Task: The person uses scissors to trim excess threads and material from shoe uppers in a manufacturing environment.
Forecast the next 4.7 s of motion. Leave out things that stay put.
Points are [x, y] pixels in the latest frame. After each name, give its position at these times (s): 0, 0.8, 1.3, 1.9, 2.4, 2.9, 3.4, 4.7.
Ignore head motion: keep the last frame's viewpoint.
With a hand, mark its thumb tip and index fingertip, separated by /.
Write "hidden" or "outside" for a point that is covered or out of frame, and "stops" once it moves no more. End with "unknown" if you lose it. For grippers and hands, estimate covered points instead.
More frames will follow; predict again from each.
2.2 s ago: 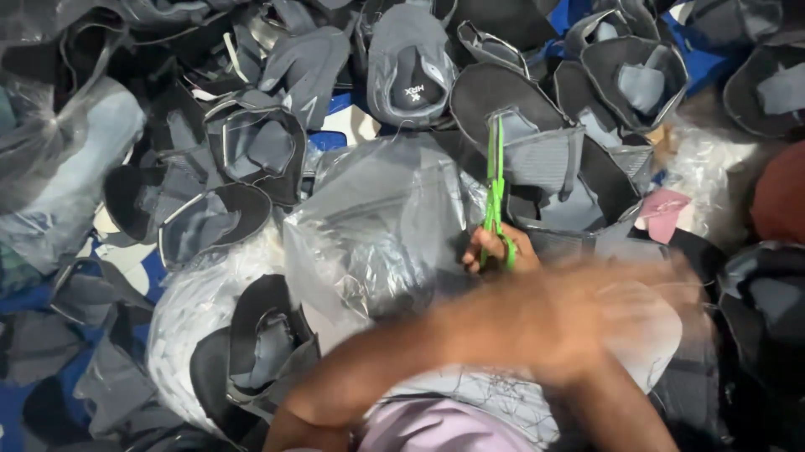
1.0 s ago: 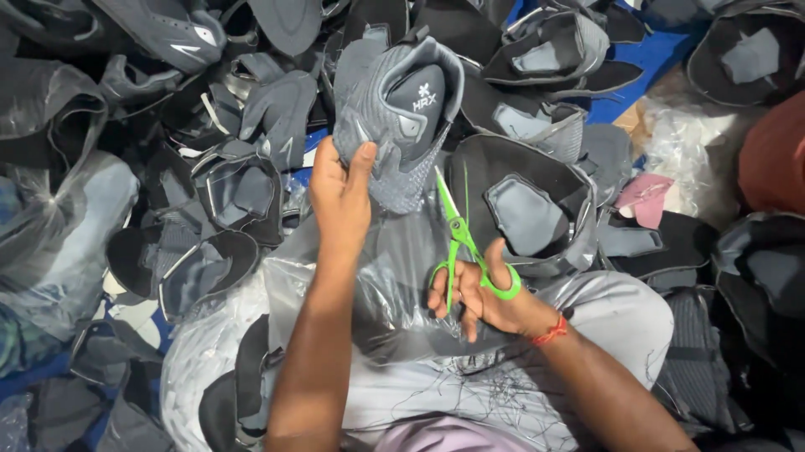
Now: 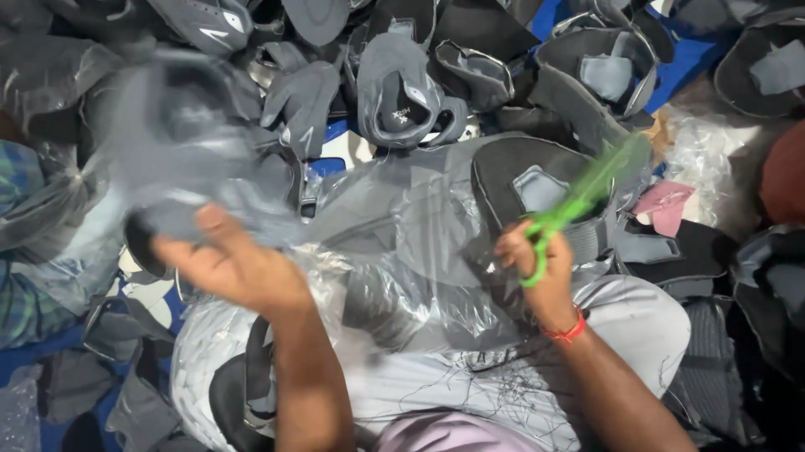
green scissors: [569, 211] [542, 199] [538, 210] [450, 241] [448, 242] [449, 239] [442, 247] [542, 195]
gray HRX shoe upper: [195, 157] [437, 229] [389, 205] [338, 196] [349, 204] [346, 205] [326, 196] [445, 217]
left hand: [211, 209]/[182, 192] [381, 218]/[382, 200] [377, 250]/[369, 223] [335, 238]/[314, 205] [332, 234]/[322, 200] [338, 237]/[322, 204] [379, 237]/[359, 222] [412, 257]/[397, 215]
right hand: [508, 237]/[508, 237] [497, 254]/[496, 238] [485, 240]/[498, 230] [448, 283]/[482, 264] [446, 280]/[483, 265] [449, 271]/[485, 264] [439, 283]/[476, 268] [483, 260]/[477, 211]

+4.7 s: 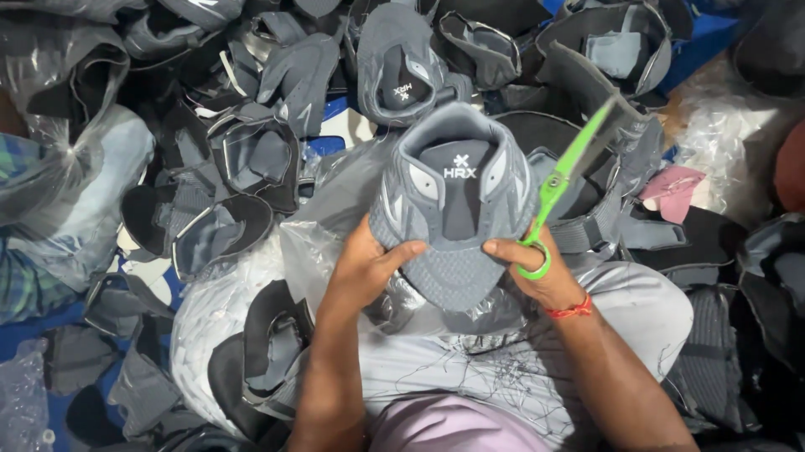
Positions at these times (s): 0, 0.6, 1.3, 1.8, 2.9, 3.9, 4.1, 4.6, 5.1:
green scissors: [555, 183] [548, 213] [530, 220] [456, 231] [453, 228] [441, 243] [440, 244] [539, 188] [554, 183]
gray HRX shoe upper: [453, 203] [450, 207] [441, 199] [340, 167] [360, 165] [377, 180] [379, 176] [442, 207] [448, 215]
left hand: [419, 244]/[404, 200] [485, 308]/[478, 249] [398, 230]/[424, 227] [340, 220]/[342, 203] [356, 221]/[363, 208] [339, 217]/[350, 207] [338, 218]/[345, 201] [407, 242]/[413, 224] [405, 233]/[432, 258]
right hand: [491, 249]/[486, 198] [529, 268]/[492, 254] [486, 246]/[512, 246] [457, 269]/[490, 250] [452, 263]/[488, 255] [444, 276]/[473, 259] [443, 283]/[473, 258] [477, 241]/[487, 231] [492, 237]/[490, 209]

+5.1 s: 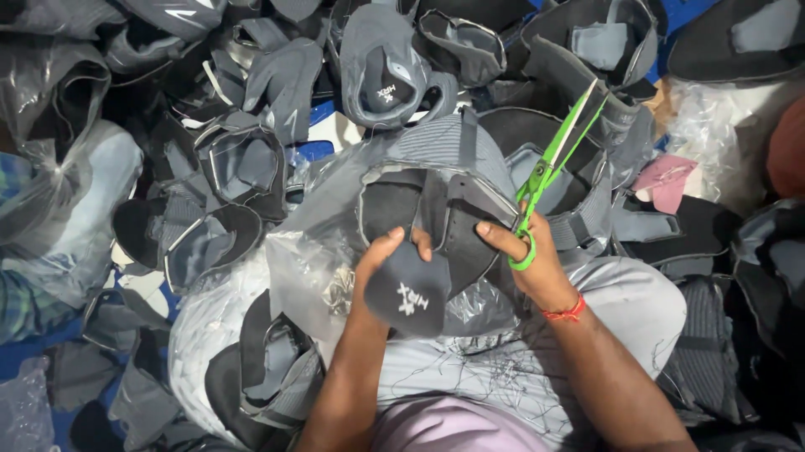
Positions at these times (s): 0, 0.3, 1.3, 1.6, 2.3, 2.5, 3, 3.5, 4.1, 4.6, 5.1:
green scissors: [542, 173] [554, 172] [461, 218] [465, 215] [469, 212] [483, 199] [478, 211] [479, 203] [471, 213] [455, 225] [453, 229]
gray HRX shoe upper: [438, 211] [441, 213] [361, 199] [366, 198] [366, 198] [385, 191] [376, 188] [378, 188] [359, 177] [355, 173] [362, 177]
left hand: [395, 231]/[422, 255] [391, 221]/[393, 200] [311, 220]/[299, 188] [316, 220]/[303, 188] [319, 221]/[305, 188] [326, 228]/[315, 191] [318, 245]/[314, 200] [319, 246]/[321, 208] [305, 230]/[290, 195] [300, 232]/[289, 191] [306, 232]/[302, 193]
right hand: [482, 231]/[481, 203] [489, 227]/[489, 206] [454, 272]/[474, 261] [451, 265]/[484, 249] [458, 256]/[492, 246] [463, 247]/[492, 243] [455, 254]/[501, 236] [461, 248]/[506, 241] [458, 253]/[497, 241] [452, 273]/[487, 244] [450, 275]/[486, 248]

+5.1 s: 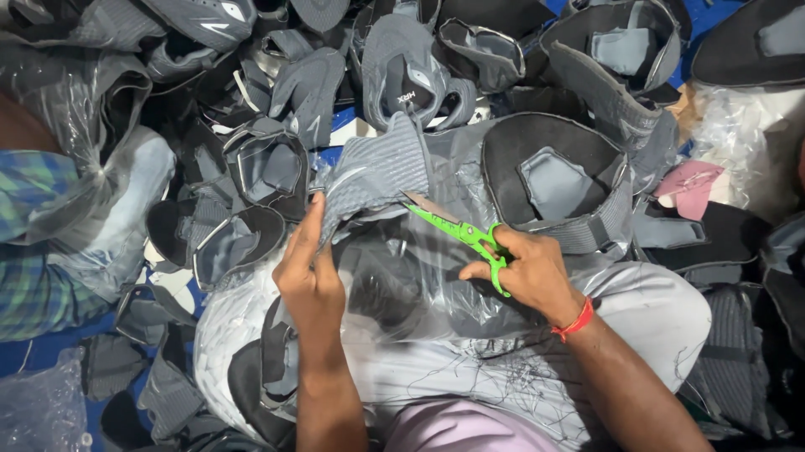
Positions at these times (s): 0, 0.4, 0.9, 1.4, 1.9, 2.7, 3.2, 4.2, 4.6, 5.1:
green scissors: [465, 232] [462, 234] [472, 223] [485, 208] [550, 180] [544, 187] [459, 245] [493, 165] [567, 175] [556, 201]
gray HRX shoe upper: [375, 182] [376, 186] [354, 196] hidden hidden hidden hidden hidden hidden hidden
gray HRX shoe upper: [556, 185] [556, 185] [556, 185] [556, 185] [556, 185] [344, 157] [332, 178] [396, 256] [454, 190] [412, 198]
left hand: [320, 236]/[317, 197] [324, 243]/[323, 200] [304, 226]/[283, 192] [532, 260]/[531, 204] [463, 210]/[462, 190] [283, 194]/[271, 180] [274, 227]/[261, 208] [341, 245]/[326, 220] [373, 209]/[376, 179] [412, 222]/[414, 217]
right hand: [463, 279]/[499, 252] [462, 277]/[496, 251] [461, 264]/[497, 250] [469, 248]/[492, 249] [516, 223]/[511, 222] [513, 230]/[520, 236] [505, 251]/[458, 308] [500, 253]/[497, 218] [504, 239]/[526, 223] [495, 228]/[515, 218]

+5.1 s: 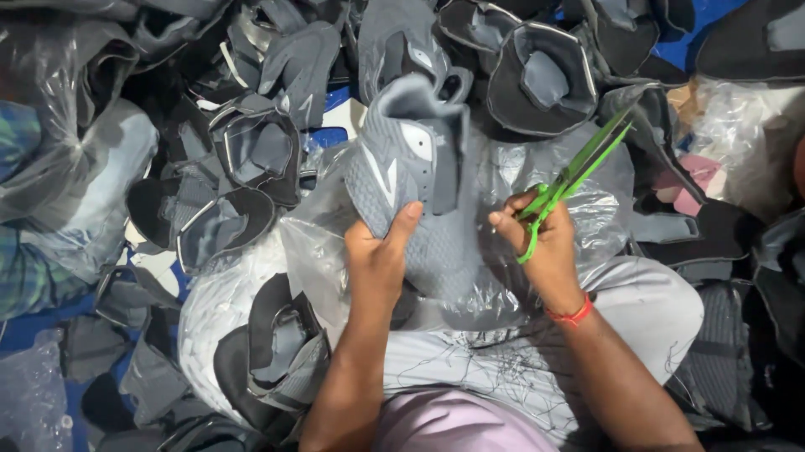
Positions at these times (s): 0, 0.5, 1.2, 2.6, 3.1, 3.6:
green scissors: [557, 192] [494, 239] [636, 167] [452, 227] [447, 235] [483, 199]
gray HRX shoe upper: [413, 186] [433, 219] [372, 194] [349, 200] [356, 207] [357, 193]
left hand: [411, 210]/[413, 206] [439, 217]/[435, 212] [354, 205]/[353, 192] [330, 201]/[325, 181] [338, 203]/[335, 183] [346, 214]/[342, 193]
right hand: [494, 219]/[516, 209] [469, 249]/[481, 242] [543, 202]/[566, 197] [455, 261]/[491, 241] [451, 273]/[487, 245] [468, 237]/[494, 230]

